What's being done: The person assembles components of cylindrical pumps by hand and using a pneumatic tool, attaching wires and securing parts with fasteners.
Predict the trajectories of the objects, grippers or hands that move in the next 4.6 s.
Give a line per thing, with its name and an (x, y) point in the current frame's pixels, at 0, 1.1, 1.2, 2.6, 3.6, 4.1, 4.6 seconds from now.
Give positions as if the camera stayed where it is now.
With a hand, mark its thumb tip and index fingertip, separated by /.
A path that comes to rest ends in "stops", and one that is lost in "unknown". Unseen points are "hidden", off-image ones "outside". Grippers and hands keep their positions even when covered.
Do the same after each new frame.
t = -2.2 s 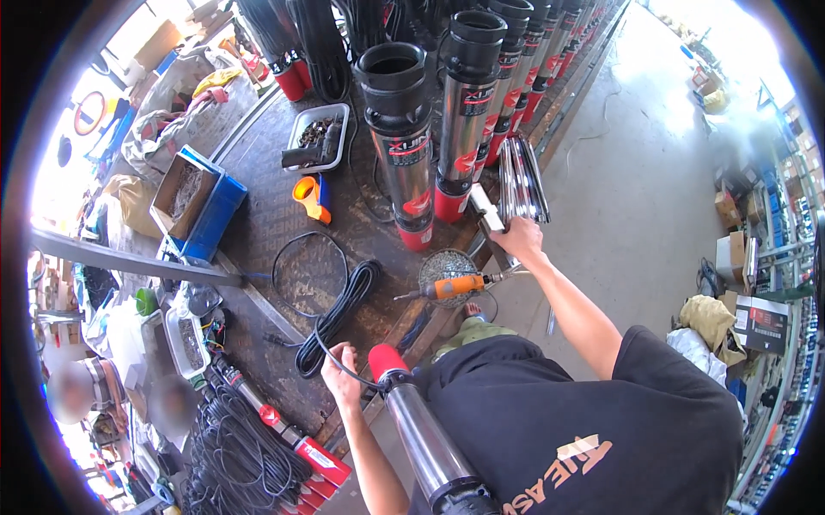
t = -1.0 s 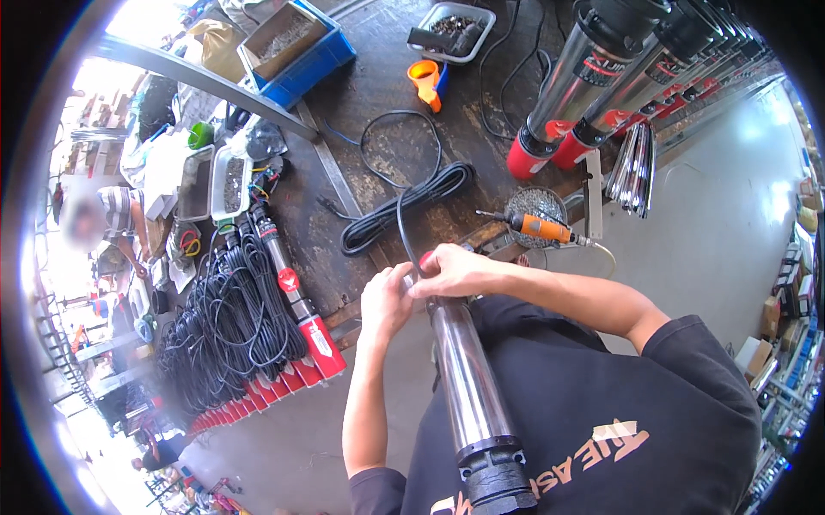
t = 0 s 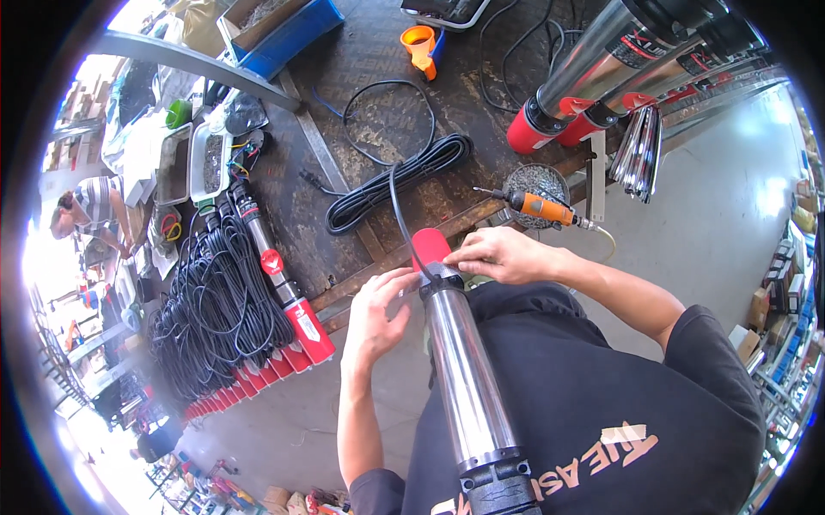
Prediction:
steel cylindrical pump with red base: (463, 363) (468, 353) (467, 355) (407, 192) (406, 192) (406, 189) (417, 185)
thin metal mesh band: (438, 270) (433, 273) (432, 275) (425, 221) (423, 218) (418, 214) (431, 205)
left hand: (405, 308)/(415, 277) (440, 313)/(420, 281) (442, 313)/(417, 283) (416, 198)/(409, 216) (449, 230)/(406, 215) (426, 219)/(423, 215) (447, 205)/(416, 202)
right hand: (464, 271)/(449, 262) (465, 274)/(445, 262) (462, 276)/(429, 262) (412, 222)/(433, 203) (423, 210)/(429, 214) (421, 208)/(433, 203) (530, 182)/(532, 175)

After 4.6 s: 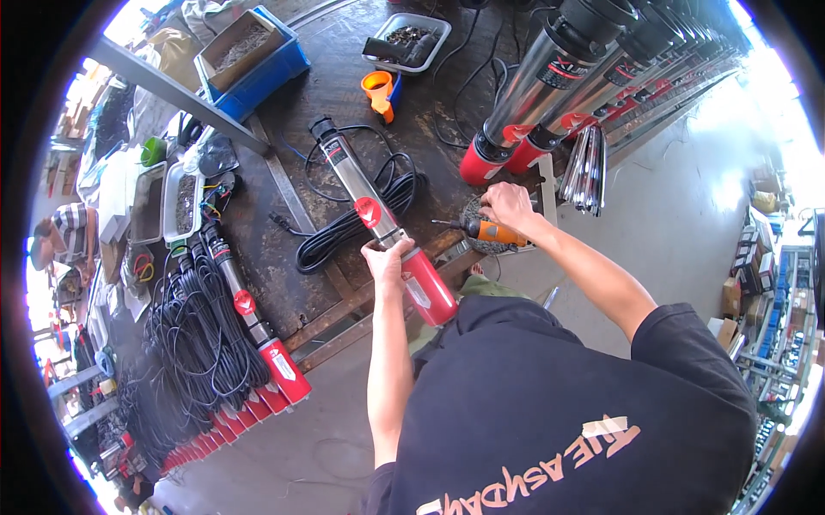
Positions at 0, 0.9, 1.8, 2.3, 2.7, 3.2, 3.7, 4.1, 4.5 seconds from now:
orange pneumatic screwdriver: (494, 232) (494, 232) (494, 232) (506, 228) (515, 225) (445, 209) stops
right hand: (486, 211)/(487, 204) (398, 233)/(402, 231) (466, 216)/(454, 231) (491, 214)/(478, 221) (486, 207)/(493, 179) (417, 208)/(422, 192) stops

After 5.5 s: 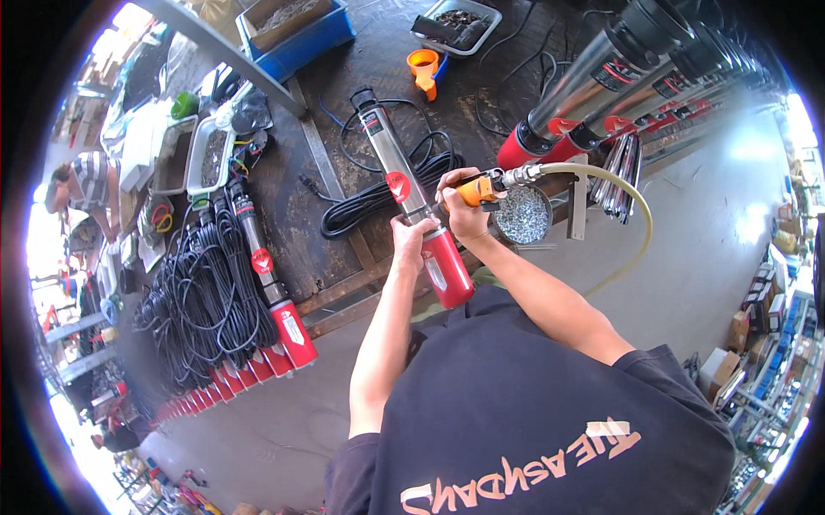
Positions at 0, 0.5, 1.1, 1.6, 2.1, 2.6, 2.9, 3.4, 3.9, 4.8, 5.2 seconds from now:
steel cylindrical pump with red base: (410, 196) (397, 193) (408, 192) (408, 192) (408, 192) (408, 192) (408, 192) (408, 192) (411, 192) (423, 210) (420, 205)
orange pneumatic screwdriver: (476, 189) (519, 191) (620, 244) (608, 237) (568, 227) (526, 226) (516, 229) (487, 205) (479, 204) (481, 181) (493, 157)
left hand: (435, 220)/(412, 213) (425, 217)/(406, 211) (514, 208)/(512, 204) (497, 204)/(504, 210) (463, 213)/(472, 212) (434, 223)/(443, 226) (435, 221)/(441, 230) (418, 230)/(422, 224) (397, 228)/(402, 222) (446, 231)/(416, 233) (518, 230)/(517, 223)
right hand: (444, 187)/(451, 178) (473, 180)/(482, 168) (594, 220)/(610, 214) (573, 218)/(586, 207) (535, 214)/(547, 197) (494, 219)/(503, 202) (486, 222)/(493, 207) (461, 200)/(467, 187) (453, 201)/(462, 193) (462, 188)/(469, 175) (475, 174)/(472, 159)

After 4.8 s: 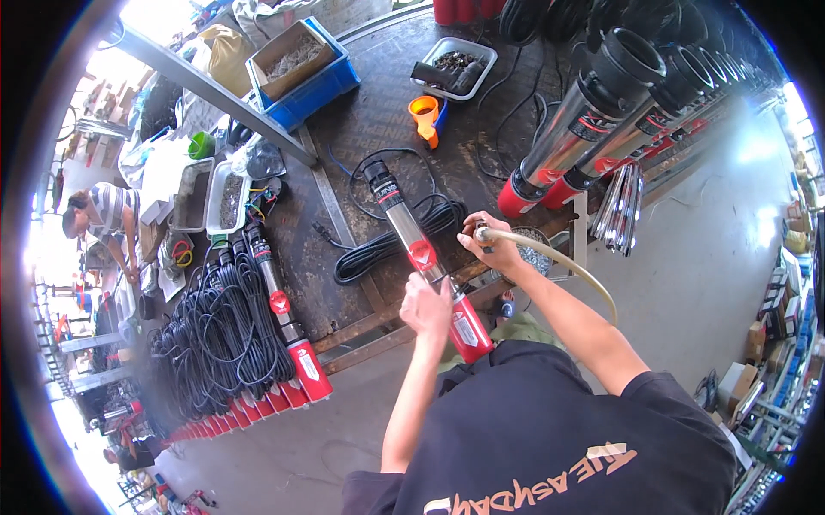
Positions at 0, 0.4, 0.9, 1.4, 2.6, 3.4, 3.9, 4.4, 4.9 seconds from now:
orange pneumatic screwdriver: (478, 232) (490, 206) (510, 234) (457, 210) (420, 164) (387, 152) (398, 146) (420, 165) (409, 163)
left hand: (449, 279)/(422, 281) (520, 272)/(519, 265) (536, 246)/(532, 239) (407, 222)/(418, 221) (385, 190)/(395, 189) (374, 222)/(379, 216) (376, 203)/(386, 203) (389, 194)/(398, 194) (392, 181)/(399, 189)
right hand: (462, 238)/(468, 224) (474, 222)/(471, 208) (480, 229)/(479, 206) (434, 210)/(426, 184) (403, 166)/(403, 149) (378, 162)/(376, 151) (388, 153)/(388, 140) (406, 166)/(407, 148) (399, 166)/(397, 150)

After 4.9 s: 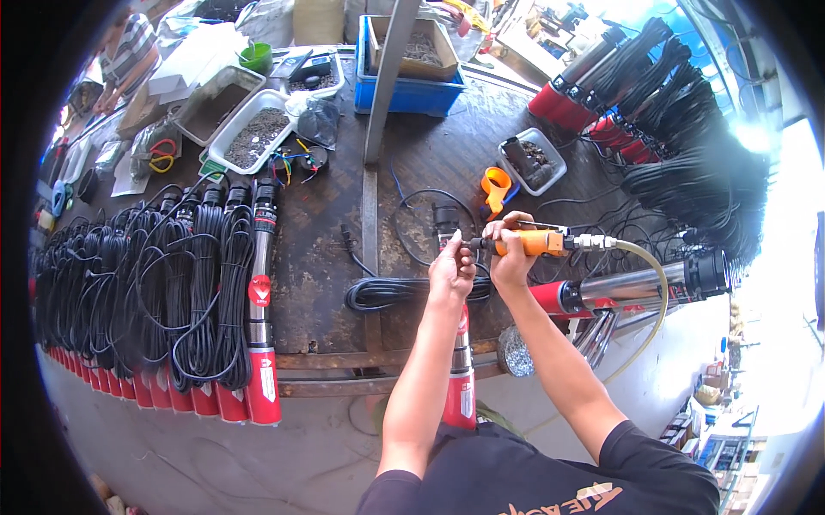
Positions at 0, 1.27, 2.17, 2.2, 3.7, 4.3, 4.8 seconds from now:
steel cylindrical pump with red base: (456, 318) (460, 315) (377, 327) (385, 329) (448, 356) (439, 351) (439, 351)
orange pneumatic screwdriver: (530, 242) (501, 202) (520, 348) stops
long shiny metal cable guard: hidden hidden hidden hidden (599, 340) (565, 395) (534, 398)
left hand: (456, 233)/(459, 244) (476, 352)/(437, 327) (403, 356)/(371, 338) (407, 361)/(374, 343) (476, 375)/(464, 359) (567, 381)/(565, 368) (535, 364)/(532, 362)
right hand: (501, 232)/(509, 218) (466, 203)/(472, 193) (519, 318)/(502, 319) (518, 315)/(502, 319) (594, 335)/(592, 341) (573, 400)/(577, 387) (537, 365)/(529, 349)

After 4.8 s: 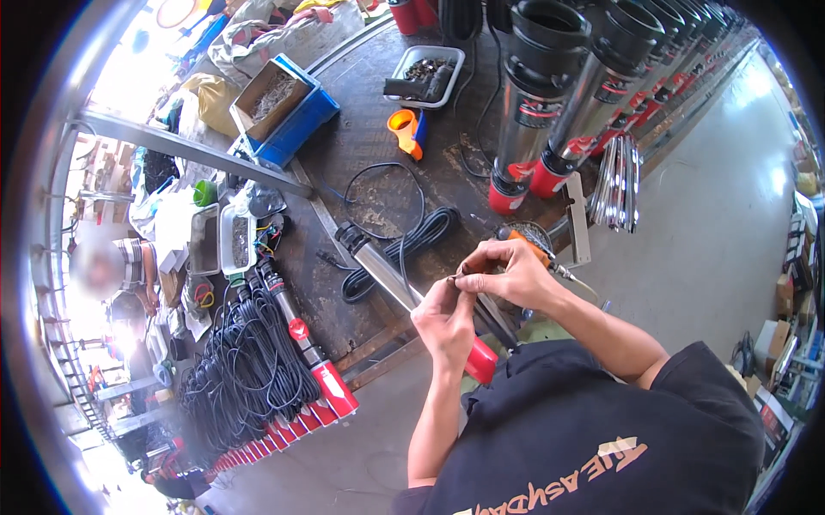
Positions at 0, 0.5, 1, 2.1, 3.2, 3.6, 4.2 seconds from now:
coiled black power cable: (402, 250) (414, 244) (376, 244) (375, 239) (370, 253) stops
long shiny metal cable guard: (490, 315) (507, 292) (435, 154) (398, 266) (405, 285) stops
left hand: (469, 281)/(466, 281) (371, 204)/(379, 216) (404, 161)/(419, 163) (343, 207)/(353, 210) (382, 255)/(366, 265) (380, 251)/(364, 262) (384, 253)/(358, 257)
right hand: (466, 283)/(464, 268) (492, 305)/(495, 307) (410, 154)/(416, 169) (382, 241)/(387, 227) (483, 264)/(486, 260) (523, 263)/(523, 263) (460, 256)/(458, 253)

